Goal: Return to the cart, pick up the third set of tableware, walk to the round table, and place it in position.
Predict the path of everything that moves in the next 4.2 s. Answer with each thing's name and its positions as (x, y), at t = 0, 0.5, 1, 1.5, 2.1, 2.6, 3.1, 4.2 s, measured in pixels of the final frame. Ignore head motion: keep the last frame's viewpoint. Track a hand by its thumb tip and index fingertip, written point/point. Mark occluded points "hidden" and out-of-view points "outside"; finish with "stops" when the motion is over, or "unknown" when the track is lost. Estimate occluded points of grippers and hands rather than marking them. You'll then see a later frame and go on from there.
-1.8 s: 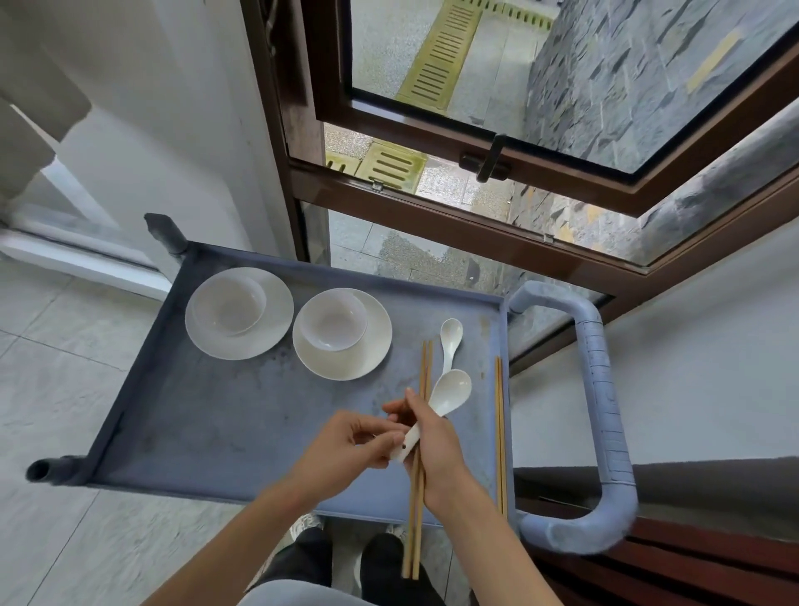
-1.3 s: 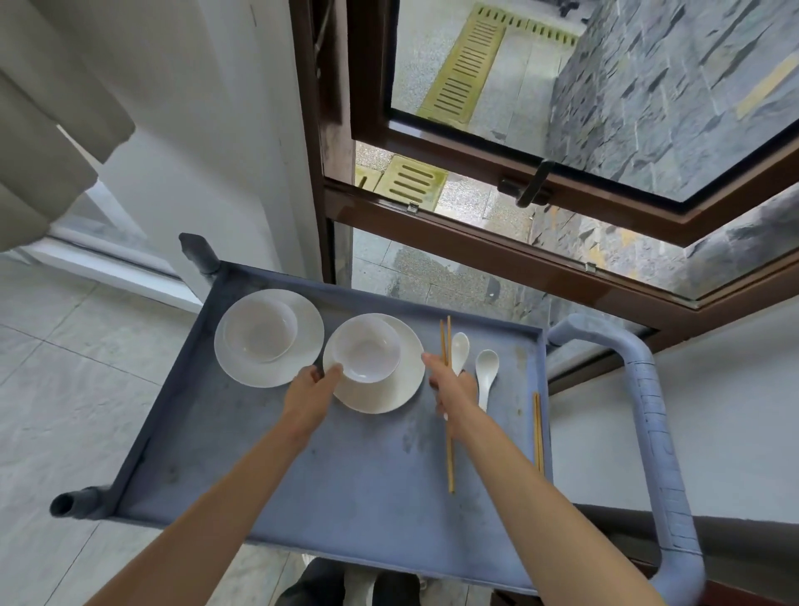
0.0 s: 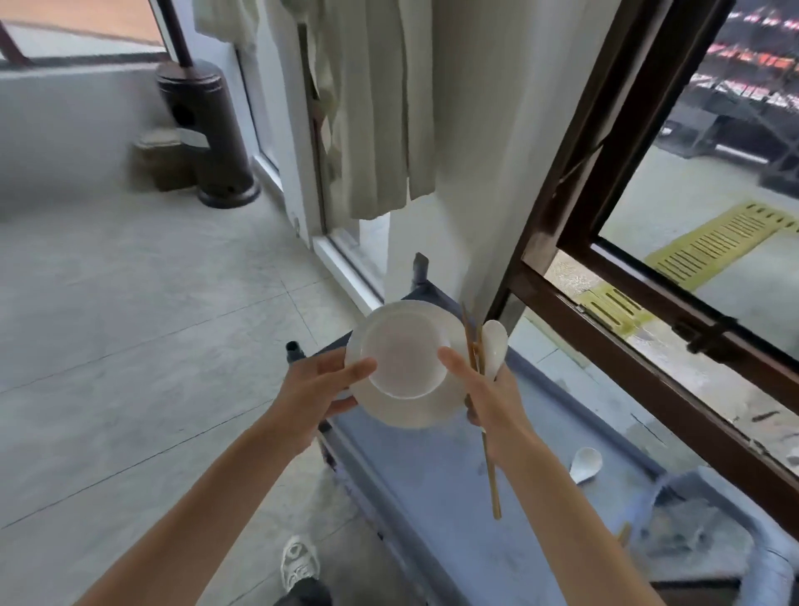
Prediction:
white plate with bowl: (407, 362) (62, 305) outside outside outside outside outside outside
white ceramic spoon: (493, 351) (184, 259) outside outside outside outside outside outside
pair of wooden chopsticks: (483, 416) (181, 301) outside outside outside outside outside outside
left hand: (373, 363)/(373, 349) (17, 316)/(21, 299) outside outside outside outside outside outside
right hand: (444, 349)/(453, 352) (117, 279)/(160, 285) outside outside outside outside outside outside

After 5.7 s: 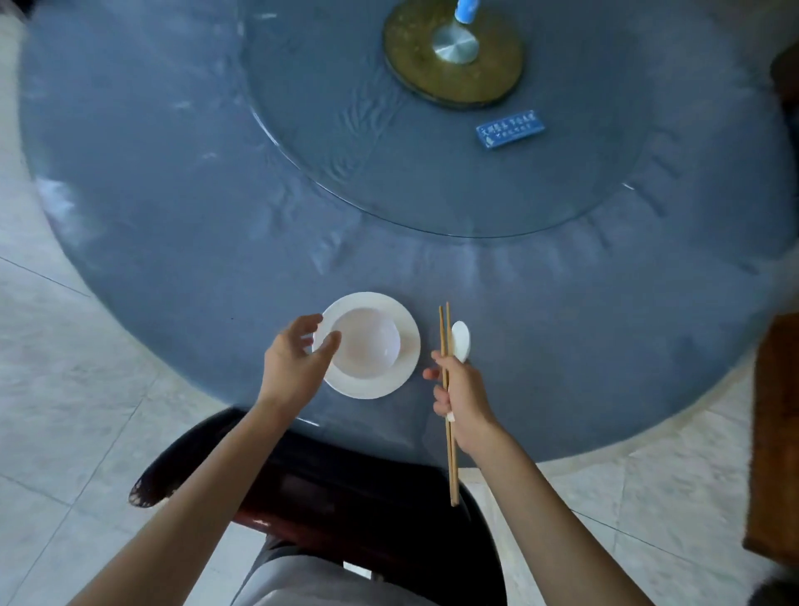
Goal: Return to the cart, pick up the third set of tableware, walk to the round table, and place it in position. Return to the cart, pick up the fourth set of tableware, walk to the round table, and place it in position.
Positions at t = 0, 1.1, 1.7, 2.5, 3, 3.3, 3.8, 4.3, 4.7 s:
white ceramic spoon: (461, 346) (368, 322) (361, 315) (368, 341) (362, 345) (355, 349) (355, 349) hidden hidden
pair of wooden chopsticks: (449, 404) (376, 371) (407, 354) (390, 361) (379, 373) (379, 373) (379, 373) hidden hidden
left hand: (337, 333)/(327, 321) (377, 337)/(361, 358) (368, 316)/(356, 331) (365, 350)/(350, 347) (352, 360)/(343, 337) (277, 416)/(259, 346) outside outside outside
right hand: (436, 360)/(433, 360) (385, 347)/(363, 348) (411, 329)/(400, 333) (403, 350)/(403, 348) (409, 363)/(414, 354) (351, 378)/(361, 333) outside outside outside

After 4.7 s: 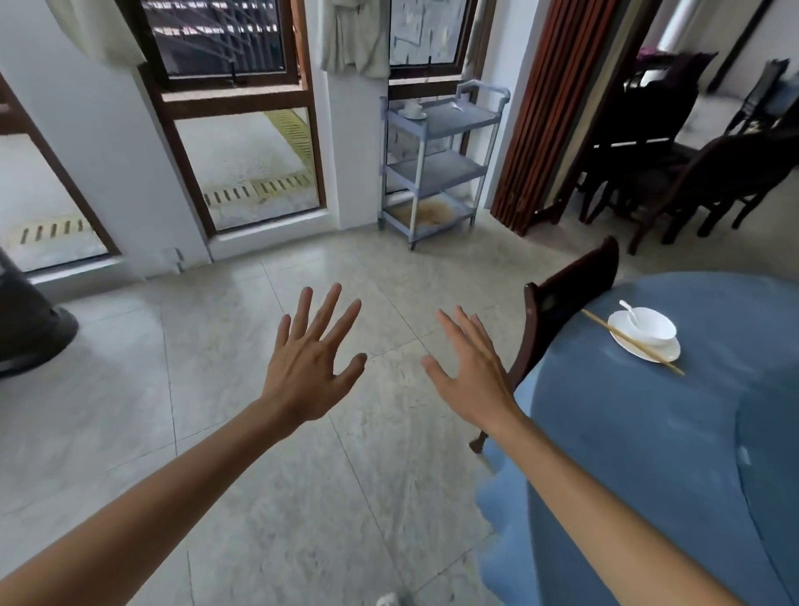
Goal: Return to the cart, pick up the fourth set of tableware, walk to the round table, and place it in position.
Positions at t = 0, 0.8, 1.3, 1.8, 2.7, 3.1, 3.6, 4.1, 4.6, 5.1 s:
white ceramic spoon: (457, 106) (457, 106) (457, 106) (457, 106) (457, 106) (457, 106) (457, 106) (459, 104) (463, 94) (472, 89)
pair of wooden chopsticks: hidden hidden (482, 110) (482, 110) (482, 110) (482, 110) (475, 111) (477, 118) (477, 99) (474, 96)
left hand: (363, 350)/(354, 297) (381, 160)/(377, 145) (423, 129)/(419, 121) (445, 116)/(440, 108) (461, 107)/(456, 108) (463, 105)/(463, 107) (461, 106)/(457, 108) (462, 107)/(464, 106) (466, 95)/(467, 95) (472, 85)/(473, 86)
right hand: (425, 353)/(441, 307) (418, 176)/(428, 157) (450, 146)/(458, 132) (464, 128)/(468, 119) (485, 106)/(483, 108) (483, 107)/(482, 110) (480, 109)/(479, 111) (473, 112)/(475, 114) (475, 96)/(477, 92) (474, 84)/(462, 93)

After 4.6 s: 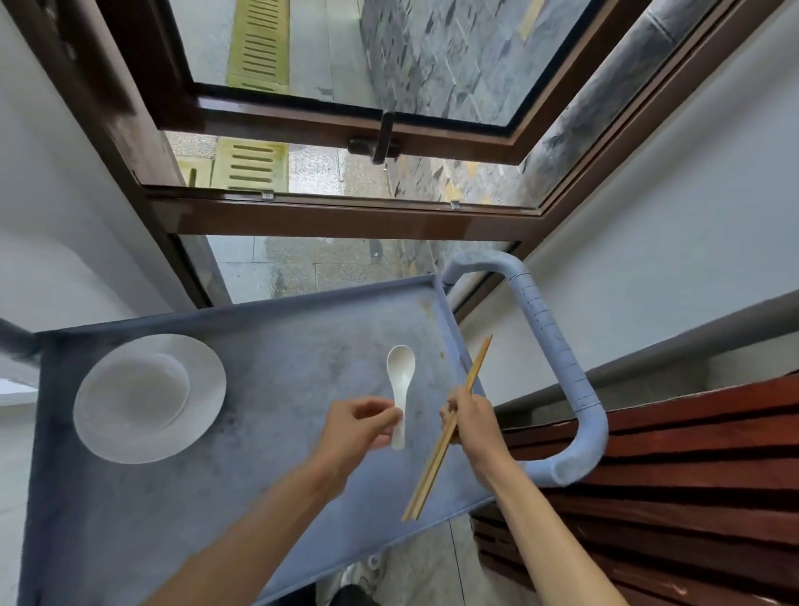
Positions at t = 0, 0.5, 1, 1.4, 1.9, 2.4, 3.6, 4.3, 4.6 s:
white plate with bowl: (147, 397) (147, 397) (147, 397) (147, 397) (154, 396) (227, 402) outside outside hidden
white ceramic spoon: (399, 387) (420, 434) (411, 391) (303, 348) (237, 348) (326, 388) outside hidden hidden
pair of wooden chopsticks: (448, 427) (409, 477) (404, 434) (307, 400) (254, 394) (315, 440) outside hidden hidden
left hand: (397, 415)/(402, 415) (408, 455)/(418, 446) (336, 405)/(356, 415) (84, 441)/(97, 451) (88, 404)/(98, 402) (158, 402)/(167, 375) outside unknown
right hand: (454, 398)/(457, 413) (447, 396)/(371, 424) (375, 386)/(349, 405) (262, 352)/(260, 358) (175, 373)/(203, 363) (263, 390)/(290, 376) outside unknown

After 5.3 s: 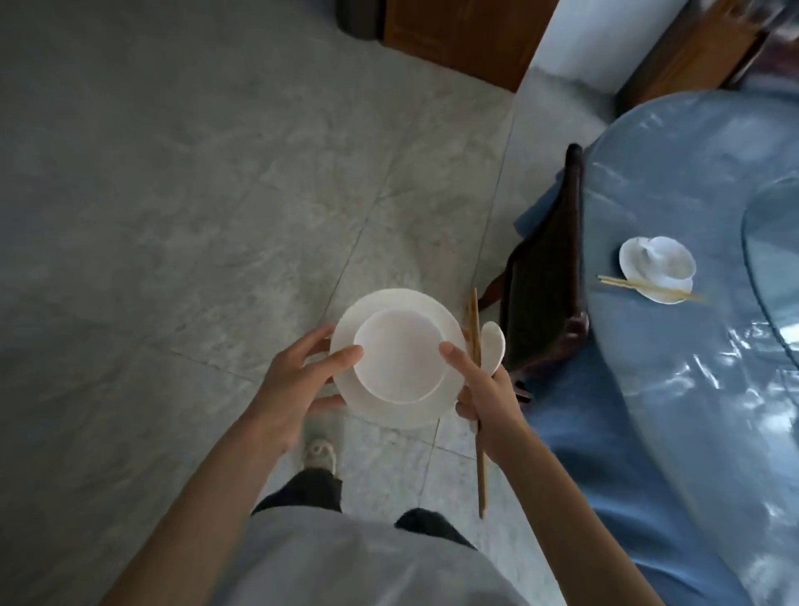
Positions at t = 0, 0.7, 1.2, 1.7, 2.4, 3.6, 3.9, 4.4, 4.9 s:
white plate with bowl: (398, 357) (502, 74) outside outside outside outside outside outside outside
white ceramic spoon: (491, 351) (562, 54) outside outside outside outside outside outside outside
pair of wooden chopsticks: (478, 402) (547, 68) outside outside outside outside outside outside outside
left hand: (358, 345)/(345, 319) (481, 65)/(484, 53) outside outside outside outside outside outside outside
right hand: (440, 349)/(445, 340) (530, 73)/(530, 90) outside/(580, 14) outside outside outside outside outside outside

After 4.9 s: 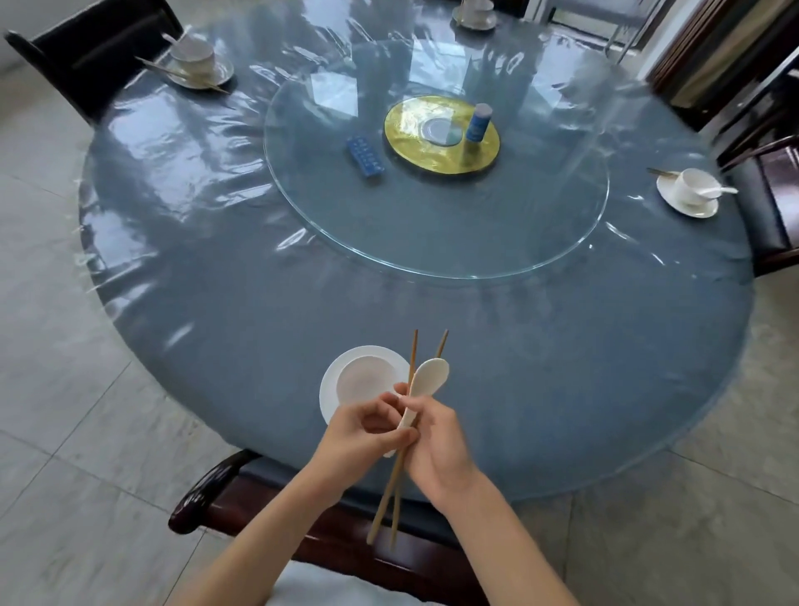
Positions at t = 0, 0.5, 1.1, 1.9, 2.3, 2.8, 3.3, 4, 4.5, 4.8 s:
white plate with bowl: (367, 386) (367, 386) (367, 386) (367, 386) (369, 389) (395, 393) (408, 390) stops
white ceramic spoon: (422, 390) (393, 390) (359, 398) (407, 388) stops
pair of wooden chopsticks: (404, 440) (395, 445) (408, 415) (442, 399) stops
left hand: (415, 438)/(403, 437) (396, 424)/(395, 425) (363, 423)/(356, 422) (357, 421)/(341, 424) (319, 392)/(317, 392) (349, 401)/(348, 392) (363, 396)/(360, 390) (380, 388)/(380, 376) (378, 388)/(376, 380) (378, 386)/(375, 381)
right hand: (397, 400)/(388, 391) (387, 427)/(376, 418) (407, 403)/(406, 403) (418, 411)/(420, 408) (417, 411)/(419, 407) (435, 422)/(437, 417) (448, 416)/(451, 412) (437, 400)/(442, 388) (390, 412)/(389, 398) (392, 419)/(393, 403)

